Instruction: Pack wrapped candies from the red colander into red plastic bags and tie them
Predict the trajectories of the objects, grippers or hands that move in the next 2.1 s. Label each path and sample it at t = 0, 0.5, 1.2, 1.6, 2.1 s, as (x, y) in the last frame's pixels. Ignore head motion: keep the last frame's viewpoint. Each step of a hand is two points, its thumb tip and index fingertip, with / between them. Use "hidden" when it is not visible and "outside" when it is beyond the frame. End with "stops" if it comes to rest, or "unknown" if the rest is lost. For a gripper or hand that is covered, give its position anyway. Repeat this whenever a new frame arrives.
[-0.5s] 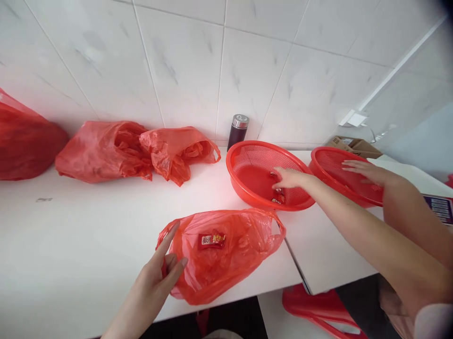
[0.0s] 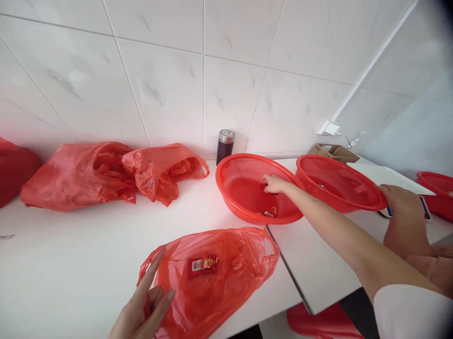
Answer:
red plastic bag: (211, 276) (212, 277) (208, 287) (213, 283) (213, 282)
small red wrapped candy: (270, 213) (270, 213) (270, 213) (270, 213) (261, 207)
left hand: (172, 283)/(161, 253) (173, 281)/(160, 251) (170, 294)/(157, 256) stops

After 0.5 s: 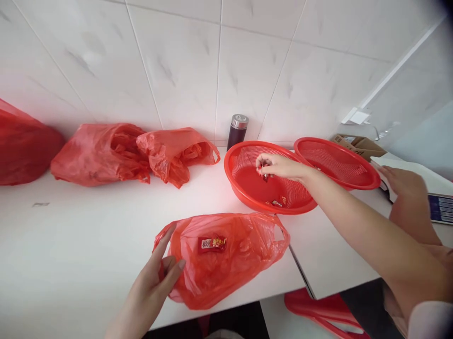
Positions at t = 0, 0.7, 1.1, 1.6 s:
red plastic bag: (219, 256) (215, 264) (220, 262) (221, 261)
small red wrapped candy: (279, 202) (279, 202) (279, 202) (270, 196)
left hand: (184, 256)/(172, 228) (181, 266)/(169, 233) stops

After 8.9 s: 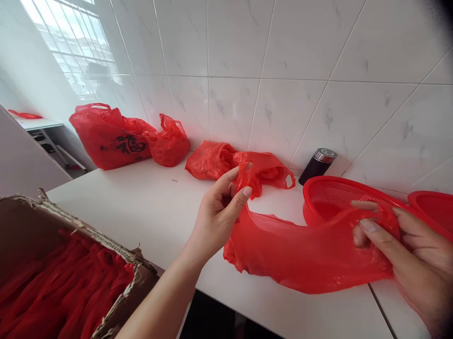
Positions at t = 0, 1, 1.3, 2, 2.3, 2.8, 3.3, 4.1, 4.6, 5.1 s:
red plastic bag: (304, 252) (258, 256) (289, 263) (282, 222) (280, 223) (271, 215) (274, 236) (249, 232) (248, 230) (253, 228)
left hand: (248, 187)/(247, 166) (230, 252)/(237, 244) (271, 252)/(271, 238) (290, 172)/(287, 146) (317, 173)/(300, 190) (290, 190)/(291, 198) (269, 194)/(283, 184) (238, 217)/(241, 217) (233, 218)/(238, 218) (239, 218)/(247, 216)
right hand: (365, 220)/(356, 220) (283, 265)/(279, 268) (318, 233)/(316, 241) (361, 166)/(353, 172) (301, 149)/(295, 153) (310, 197)/(296, 195) (289, 188)/(285, 196) (276, 186)/(258, 195) (267, 214)/(260, 207) (268, 206)/(266, 211)

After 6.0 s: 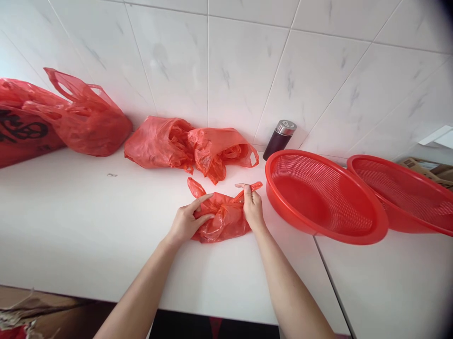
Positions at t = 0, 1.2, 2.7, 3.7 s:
left hand: (211, 213)/(211, 196) (205, 207)/(210, 208) (207, 212)/(208, 217) (195, 232)/(202, 239)
right hand: (248, 186)/(236, 186) (225, 200)/(220, 200) (219, 214)/(220, 211) (244, 186)/(234, 193)

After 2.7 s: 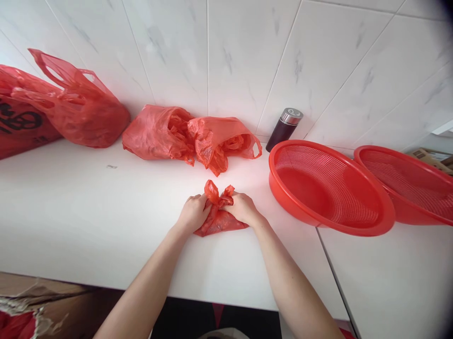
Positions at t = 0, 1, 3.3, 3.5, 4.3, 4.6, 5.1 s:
red plastic bag: (219, 213) (220, 216) hidden (52, 195) stops
red plastic bag: hidden hidden hidden hidden (244, 222) (255, 223) (255, 223)
red plastic colander: (408, 186) (408, 186) (408, 186) (408, 186) (408, 186) (408, 186) outside
left hand: (209, 204)/(209, 209) (197, 224)/(203, 231) unknown
right hand: (221, 206)/(222, 203) (246, 177)/(236, 184) (234, 185)/(232, 186) (228, 172)/(227, 168) (262, 263)/(251, 264) (276, 262)/(262, 252) unknown

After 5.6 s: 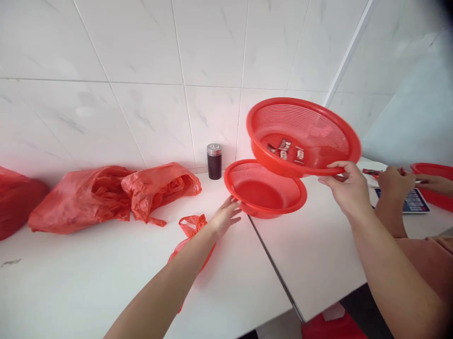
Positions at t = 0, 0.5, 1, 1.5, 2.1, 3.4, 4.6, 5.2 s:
red plastic bag: (193, 250) (193, 250) (154, 321) (178, 338) (179, 294) (175, 286) (190, 279) (186, 287)
red plastic colander: (265, 189) (296, 184) stops
red plastic colander: (303, 137) (225, 194) (232, 198) stops
dark red wrapped candy: (272, 148) (272, 148) (272, 148) (272, 148) (272, 148) (272, 148) (192, 233) (191, 279)
left hand: (241, 200)/(238, 193) (183, 259)/(187, 244) (153, 313)/(151, 297) (147, 321)/(141, 299) (88, 306)/(99, 299) (127, 306)/(146, 285) (152, 293)/(156, 252) (156, 292)/(163, 258)
right hand: (322, 173)/(328, 167) (259, 223)/(261, 215) (250, 252)/(258, 234) (198, 297)/(190, 285) (233, 253)/(228, 245) (210, 288)/(198, 261) (191, 239)/(180, 231) (197, 261)/(186, 278)

